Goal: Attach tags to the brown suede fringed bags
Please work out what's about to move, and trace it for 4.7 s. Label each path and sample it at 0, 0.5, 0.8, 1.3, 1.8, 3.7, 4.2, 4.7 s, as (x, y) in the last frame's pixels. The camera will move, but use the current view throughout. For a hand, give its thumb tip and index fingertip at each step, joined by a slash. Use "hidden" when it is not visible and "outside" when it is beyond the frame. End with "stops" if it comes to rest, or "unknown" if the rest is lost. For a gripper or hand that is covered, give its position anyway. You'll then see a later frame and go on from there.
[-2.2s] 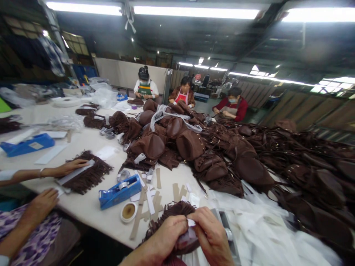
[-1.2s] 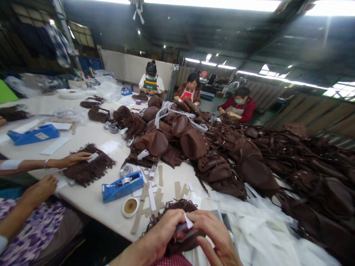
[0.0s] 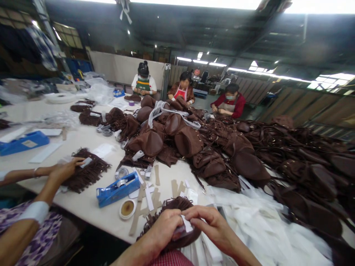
brown suede fringed bag: (175, 216) (176, 217) (175, 217) (174, 216) (174, 214) (191, 224) (189, 224) (194, 228)
left hand: (183, 225)/(182, 228) (184, 224)/(185, 229) (183, 226)/(183, 230) (187, 226)/(182, 229) (186, 224)/(184, 229) (188, 208)/(184, 217) (184, 208)/(179, 208) (188, 210)/(182, 220)
right hand: (189, 222)/(186, 226) (190, 222)/(184, 223) (193, 226)/(185, 230) (186, 227)/(185, 230) (188, 224)/(190, 233) (205, 223)/(200, 213) (232, 234)/(233, 239) unknown

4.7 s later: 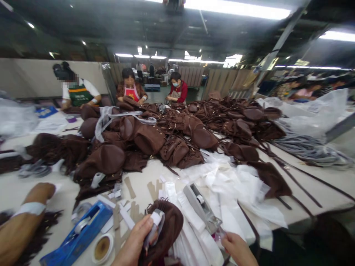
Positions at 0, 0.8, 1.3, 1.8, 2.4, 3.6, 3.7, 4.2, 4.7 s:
brown suede fringed bag: (165, 229) (153, 233) (156, 232) (156, 235) (154, 239) (157, 228) (156, 228) (156, 232) (138, 264)
left hand: (153, 217)/(154, 228) (157, 225)/(159, 236) (157, 226)/(159, 241) (155, 225)/(156, 239) (155, 227)/(157, 240) (154, 242)/(155, 227) (154, 243)/(156, 229) (156, 248)/(165, 236) (128, 258)/(136, 237)

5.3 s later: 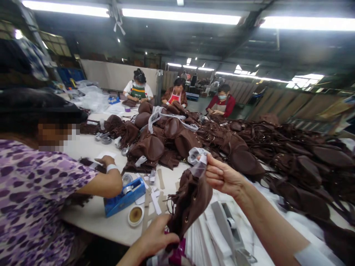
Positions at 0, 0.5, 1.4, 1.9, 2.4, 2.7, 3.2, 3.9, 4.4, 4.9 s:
brown suede fringed bag: (189, 201) (174, 190) (175, 197) (177, 199) (179, 198) (175, 204) (175, 202) (180, 191) stops
purple brand tag: (177, 253) (176, 243) stops
left hand: (174, 236)/(177, 222) (161, 215)/(167, 207) (161, 224)/(168, 217) (187, 226)/(187, 229) unknown
right hand: (205, 155)/(207, 162) (208, 175)/(211, 180) (196, 193)/(190, 191) (191, 210)/(186, 208) (191, 214)/(182, 213) (180, 208)/(174, 207) (177, 181)/(174, 181) (176, 206)/(167, 202) (175, 205)/(167, 200) (183, 208)/(175, 202)

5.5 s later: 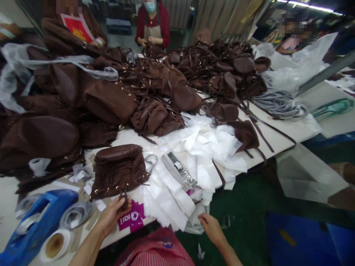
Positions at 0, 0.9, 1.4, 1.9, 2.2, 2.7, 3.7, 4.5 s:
white translucent wrapping sheet: (197, 218) (203, 218) (214, 227) (177, 238) (120, 235) (107, 226) (103, 227) (102, 226)

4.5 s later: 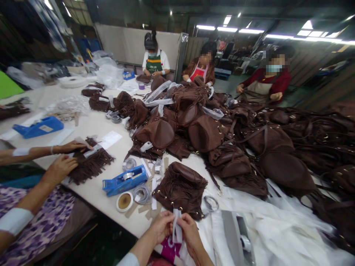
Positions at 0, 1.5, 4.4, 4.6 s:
white translucent wrapping sheet: (177, 226) (173, 224) (175, 216) (174, 214)
right hand: (176, 217)/(180, 223) (177, 210)/(176, 219) (176, 216)/(180, 225) (180, 225)/(184, 230)

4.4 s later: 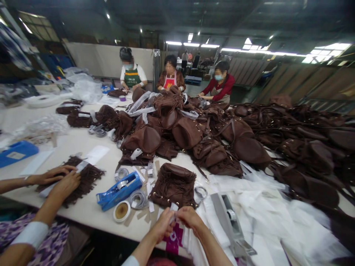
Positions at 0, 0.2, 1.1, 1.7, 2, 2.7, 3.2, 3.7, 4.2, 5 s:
white translucent wrapping sheet: (173, 212) (172, 210) (173, 211) (174, 214) (173, 217) (177, 221) (177, 221) (175, 222) (174, 222) (172, 222)
left hand: (174, 208)/(173, 210) (172, 204)/(172, 210) (172, 203)/(172, 213) (172, 209)/(176, 214) (176, 213)/(172, 213) (169, 216)/(171, 217) (171, 220)/(171, 218) (168, 221)/(167, 224) (171, 215)/(170, 221) (150, 224)/(150, 223)
right hand: (173, 211)/(178, 219) (178, 218)/(183, 221) (175, 218)/(179, 214) (172, 220)/(175, 228) (171, 213)/(167, 221) (174, 214)/(172, 220) (175, 213)/(173, 221) (173, 215)/(172, 222) (172, 215)/(170, 223) (182, 213)/(181, 217)

